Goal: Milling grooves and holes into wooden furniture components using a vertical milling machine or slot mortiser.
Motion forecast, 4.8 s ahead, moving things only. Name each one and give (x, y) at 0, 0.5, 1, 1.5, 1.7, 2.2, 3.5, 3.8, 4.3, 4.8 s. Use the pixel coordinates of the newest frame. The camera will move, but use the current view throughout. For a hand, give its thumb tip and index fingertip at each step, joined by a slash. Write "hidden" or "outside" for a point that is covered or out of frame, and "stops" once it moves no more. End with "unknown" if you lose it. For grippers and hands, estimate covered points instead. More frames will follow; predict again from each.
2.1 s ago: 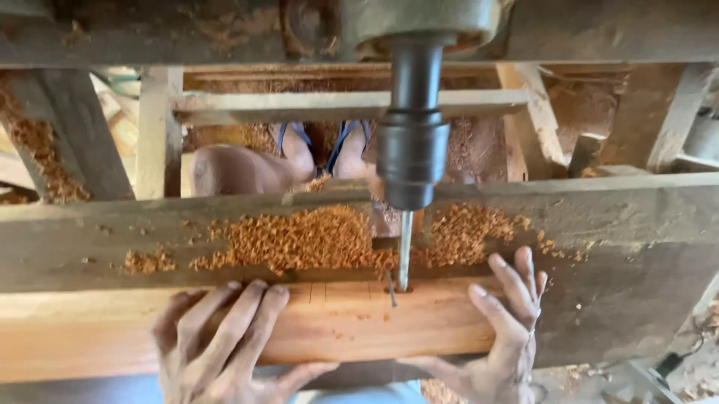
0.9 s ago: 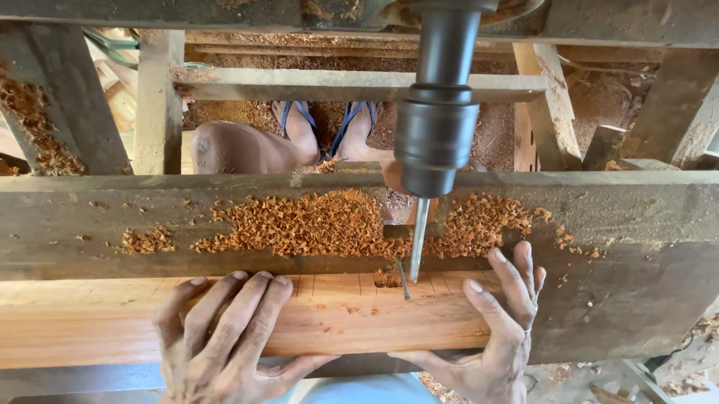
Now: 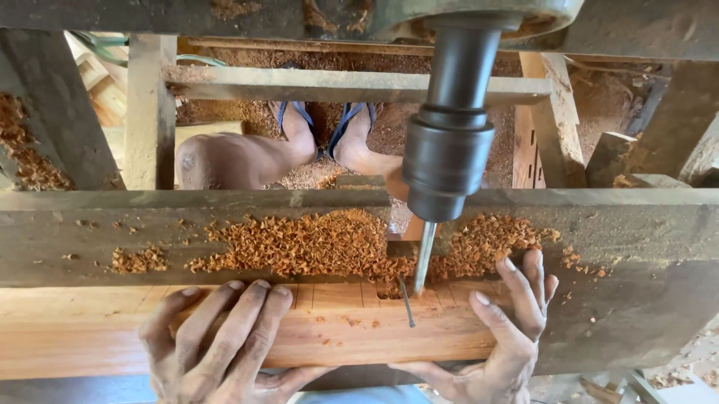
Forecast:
long wooden rail with milled slot: (243, 328) (243, 319) (241, 344) (247, 339) (246, 335) (244, 333) (241, 328) (241, 327) (239, 350) (234, 341)
left hand: (328, 351)/(278, 293) (326, 345)/(278, 281) (321, 370)/(278, 302) (322, 364)/(281, 299) (322, 364)/(281, 298) (323, 362)/(280, 296) (323, 360)/(280, 289) (323, 355)/(283, 283) (315, 371)/(272, 307) (311, 365)/(265, 302)
right hand: (402, 360)/(486, 299) (400, 350)/(488, 289) (397, 371)/(486, 321) (400, 369)/(487, 315) (400, 366)/(487, 313) (398, 365)/(487, 310) (401, 357)/(491, 302) (404, 354)/(495, 295) (390, 377)/(473, 324) (387, 367)/(470, 312)

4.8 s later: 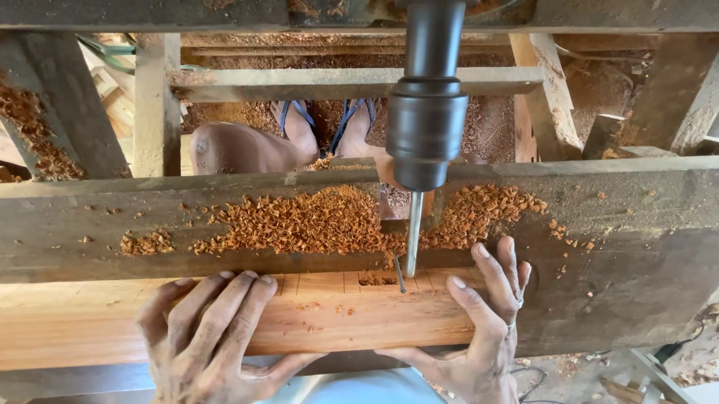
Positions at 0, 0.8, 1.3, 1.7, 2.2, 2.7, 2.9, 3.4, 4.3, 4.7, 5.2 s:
long wooden rail with milled slot: (236, 318) (232, 315) (238, 309) (237, 305) (232, 298) (242, 318) (239, 318) (240, 310) (242, 306) stops
left hand: (311, 344)/(265, 282) (308, 339)/(261, 278) (307, 329)/(262, 274) (307, 334)/(265, 273) (309, 323)/(258, 260) (311, 348)/(268, 288) (311, 343)/(267, 283) (315, 339)/(269, 278) stops
right hand: (385, 343)/(460, 283) (382, 340)/(459, 279) (383, 332)/(462, 276) (384, 330)/(464, 272) (388, 324)/(466, 258) (385, 346)/(463, 290) (387, 345)/(464, 286) (385, 340)/(466, 280) stops

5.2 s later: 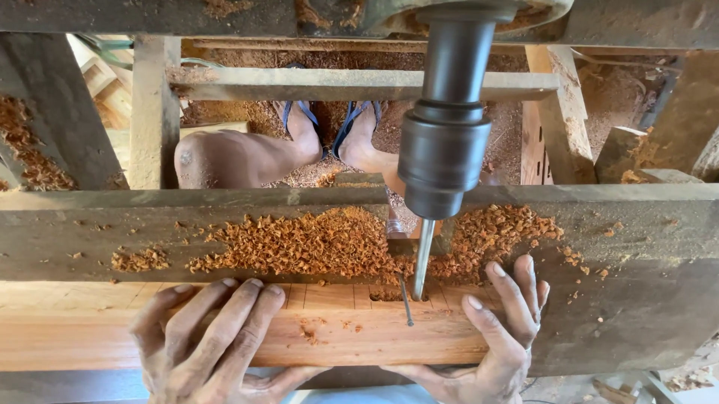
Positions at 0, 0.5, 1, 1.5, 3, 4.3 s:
long wooden rail with milled slot: (239, 325) (238, 324) (239, 321) (235, 316) (234, 323) (225, 315)
left hand: (317, 356)/(272, 293) (314, 349)/(269, 289) (313, 346)/(269, 285) (310, 345)/(265, 282) (318, 353)/(266, 285) (309, 348)/(261, 278)
right hand: (390, 359)/(479, 305) (397, 359)/(477, 302) (396, 357)/(477, 300) (399, 354)/(478, 294) (398, 350)/(485, 287) (391, 351)/(479, 290)

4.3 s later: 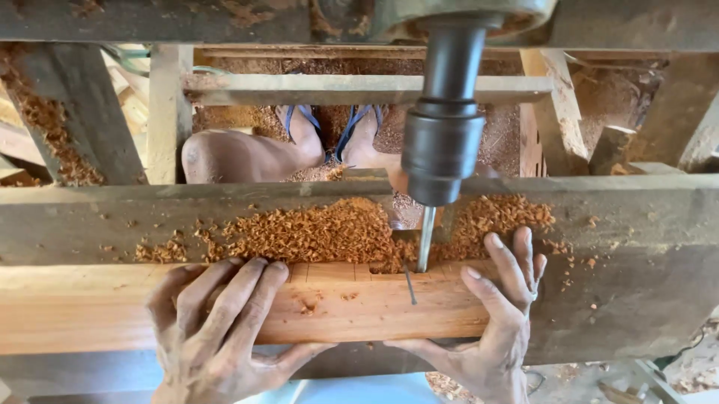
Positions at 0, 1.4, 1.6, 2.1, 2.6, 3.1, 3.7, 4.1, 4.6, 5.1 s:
long wooden rail with milled slot: (243, 305) (241, 307) (232, 309) (268, 310) (236, 314) (269, 309) (252, 316) (249, 314) (261, 317) (231, 316)
left hand: (319, 338)/(275, 270) (328, 335)/(283, 269) (320, 340)/(274, 271) (354, 344)/(309, 268) (320, 340)/(274, 271) (360, 337)/(318, 266) (340, 344)/(296, 271) (338, 344)/(290, 272) (354, 345)/(312, 270) (319, 343)/(272, 274)
right hand: (396, 339)/(474, 277) (399, 345)/(484, 276) (391, 347)/(475, 276) (429, 346)/(518, 277) (395, 347)/(480, 279) (432, 344)/(519, 278) (415, 347)/(496, 276) (409, 345)/(495, 277) (433, 345)/(515, 276) (397, 347)/(476, 278)

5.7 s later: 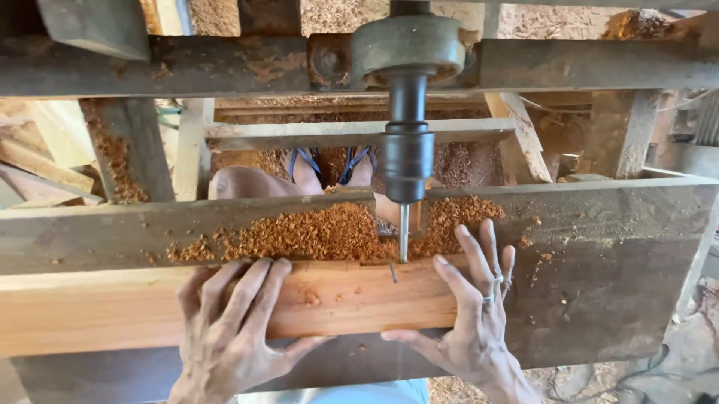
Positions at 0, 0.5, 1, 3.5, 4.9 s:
long wooden rail with milled slot: (238, 303) outside outside hidden hidden
short wooden rail with pencil marks: hidden hidden hidden outside (331, 329)
left hand: (320, 336)/(278, 266) outside/(307, 399) outside outside/(155, 381) (340, 360)/(294, 300)
right hand: (387, 334)/(445, 260) outside/(476, 403) outside unknown

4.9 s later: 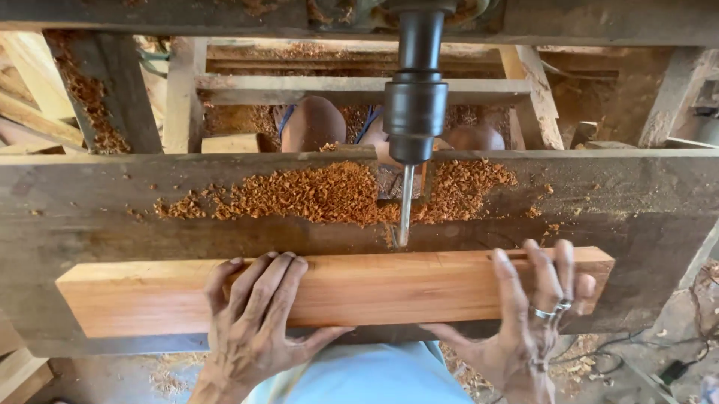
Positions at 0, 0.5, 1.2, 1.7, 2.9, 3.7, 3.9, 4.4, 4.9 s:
short wooden rail with pencil marks: (337, 292) (348, 282) (359, 384) outside (353, 302) (351, 282) stops
left hand: (345, 322)/(300, 263) (351, 321)/(321, 260) outside/(336, 369) outside (344, 336)/(319, 270) (347, 314)/(316, 251) stops
right hand: (422, 322)/(502, 250) (426, 314)/(483, 255) (439, 374)/(488, 349) outside/(459, 393) (422, 334)/(477, 266) (424, 312)/(477, 244) (425, 311)/(479, 243) (427, 310)/(480, 244) (426, 300)/(478, 241)

